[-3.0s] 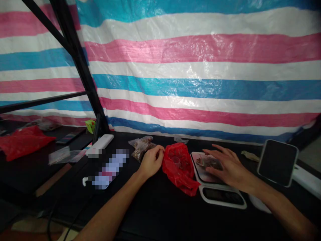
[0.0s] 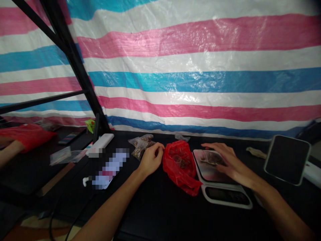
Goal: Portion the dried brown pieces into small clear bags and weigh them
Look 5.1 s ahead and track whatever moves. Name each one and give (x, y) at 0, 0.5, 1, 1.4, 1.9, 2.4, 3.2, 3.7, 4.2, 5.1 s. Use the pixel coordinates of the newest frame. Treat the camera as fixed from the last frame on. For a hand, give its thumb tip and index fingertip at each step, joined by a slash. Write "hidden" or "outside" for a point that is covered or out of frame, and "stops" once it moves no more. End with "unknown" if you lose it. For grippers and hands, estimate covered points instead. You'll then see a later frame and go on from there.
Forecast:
small clear zip bag of brown pieces: (211, 159) (182, 153) (173, 157) (171, 158) (171, 160) (171, 161) (169, 162) (145, 143) (143, 146) (143, 146)
red plastic bag: (181, 167) (181, 167) (181, 167) (181, 167) (181, 167) (181, 167) (181, 167) (181, 167) (173, 169) (174, 148)
left hand: (162, 148)/(165, 151) (176, 162)/(174, 148) (169, 154)/(170, 152) (167, 153)/(168, 155) (169, 154)/(170, 157) (170, 153)/(172, 154) (171, 153)/(170, 157) (146, 140)/(146, 138) (164, 153)/(166, 146) (157, 156)/(164, 148)
right hand: (217, 164)/(202, 146) (182, 153)/(180, 141) (177, 152)/(176, 146) (177, 152)/(177, 146) (176, 154)/(176, 149) (175, 155)/(175, 150) (174, 158)/(172, 149) (176, 159)/(173, 157) (192, 142)/(194, 140) (191, 149)/(186, 145)

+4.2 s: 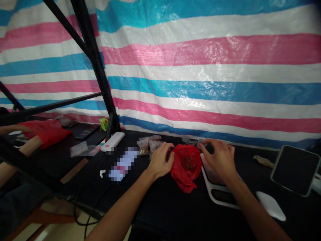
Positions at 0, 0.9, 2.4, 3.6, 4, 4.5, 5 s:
red plastic bag: (186, 166) (184, 154) (183, 161) stops
small clear zip bag: (189, 141) (189, 141) (189, 141) (186, 137) (170, 150) (165, 151) (165, 156)
small clear plastic cup: (202, 145) hidden (210, 146) (210, 146) (210, 146) (208, 149) (204, 145)
left hand: (173, 153)/(175, 148) (166, 156)/(173, 149) (172, 166)/(182, 160) (174, 155)/(176, 147) (173, 150)/(173, 146) (169, 150)/(168, 147) (170, 156)/(167, 153)
right hand: (200, 146)/(202, 144) (198, 152)/(194, 148) (196, 167)/(185, 154) (188, 139)/(188, 139) (186, 155)/(185, 154) (210, 151)/(211, 149) (206, 145)/(207, 148)

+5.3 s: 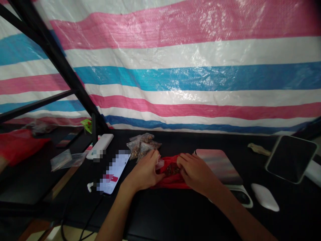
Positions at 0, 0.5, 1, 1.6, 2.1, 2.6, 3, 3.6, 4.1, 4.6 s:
red plastic bag: (172, 173) (172, 174) (172, 168) (174, 163) (176, 160) (178, 158) (177, 158) (178, 155) (179, 156) (177, 158)
small clear zip bag: (160, 163) (162, 162) (158, 154) (158, 154) (163, 153) (167, 152) (164, 151) stops
left hand: (163, 173)/(161, 162) (162, 172)/(165, 159) (161, 162)/(161, 151) (169, 157)/(164, 151) unknown
right hand: (183, 165)/(180, 168) (182, 161)/(179, 159) (185, 167)/(173, 165) (183, 161)/(177, 156) (184, 160)/(180, 155) (182, 159)/(176, 154) (183, 160)/(177, 154) stops

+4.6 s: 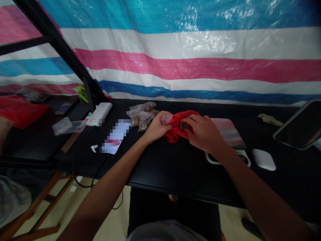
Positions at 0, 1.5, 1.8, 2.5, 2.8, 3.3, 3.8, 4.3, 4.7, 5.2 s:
right hand: (188, 129)/(181, 123) (187, 128)/(182, 124) (185, 130)/(179, 125) (183, 132)/(177, 124) (181, 131)/(176, 124) (182, 130)/(178, 122) (182, 132)/(176, 125) (188, 127)/(183, 121) (190, 130)/(184, 126) (186, 130)/(179, 126)

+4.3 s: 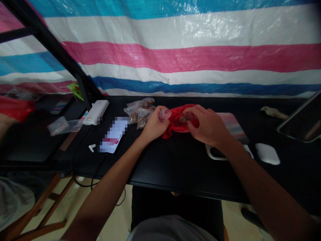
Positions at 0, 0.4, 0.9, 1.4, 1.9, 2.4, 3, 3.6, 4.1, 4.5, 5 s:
small clear zip bag: (165, 115) (167, 116) (163, 115) (169, 119) (170, 120) (170, 121) (170, 121) (168, 119) (164, 117) (168, 120) (165, 116)
small clear plastic cup: (186, 117) (184, 122) (183, 124) (179, 117) (179, 117) (177, 119) (186, 121) (183, 122) (187, 121) (181, 126) (181, 121)
left hand: (168, 120)/(170, 112) (174, 124)/(172, 113) (173, 122)/(171, 112) (172, 121)/(173, 112) (176, 122)/(174, 112) (176, 123)/(175, 116) (170, 123)/(170, 120) (175, 124)/(171, 119) (170, 122)/(168, 114) (172, 127)/(173, 113) (171, 123)/(171, 111)
right hand: (189, 123)/(184, 117) (191, 126)/(184, 122) (186, 126)/(180, 122) (182, 121)/(178, 111) (181, 121)/(176, 112) (179, 124)/(174, 119) (194, 124)/(185, 117) (185, 125)/(181, 120) (192, 125)/(182, 119) (187, 128)/(177, 125) (185, 125)/(180, 119)

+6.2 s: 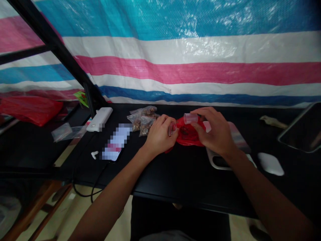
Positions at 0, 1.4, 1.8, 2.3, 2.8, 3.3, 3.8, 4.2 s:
red plastic bag: (188, 133) (181, 134) (179, 135) (183, 133) (183, 138) (180, 137) (181, 137) (180, 135)
small clear zip bag: (172, 129) (166, 125) (165, 126) (170, 127) (172, 129) (171, 130) (170, 127) (168, 125)
small clear plastic cup: (191, 118) (187, 130) (183, 133) (186, 122) (180, 127) (186, 135) stops
left hand: (177, 128)/(177, 125) (171, 131)/(171, 124) (172, 130)/(171, 125) (176, 131)/(175, 123) (183, 132)/(181, 127) (178, 136)/(177, 128) (175, 134)/(177, 125) (171, 131)/(174, 123)
right hand: (192, 122)/(189, 115) (188, 133)/(183, 128) (184, 137)/(180, 131) (188, 125)/(183, 119) (185, 130)/(178, 122) (190, 139)/(182, 136) (191, 138)/(181, 134) (194, 138)/(185, 137)

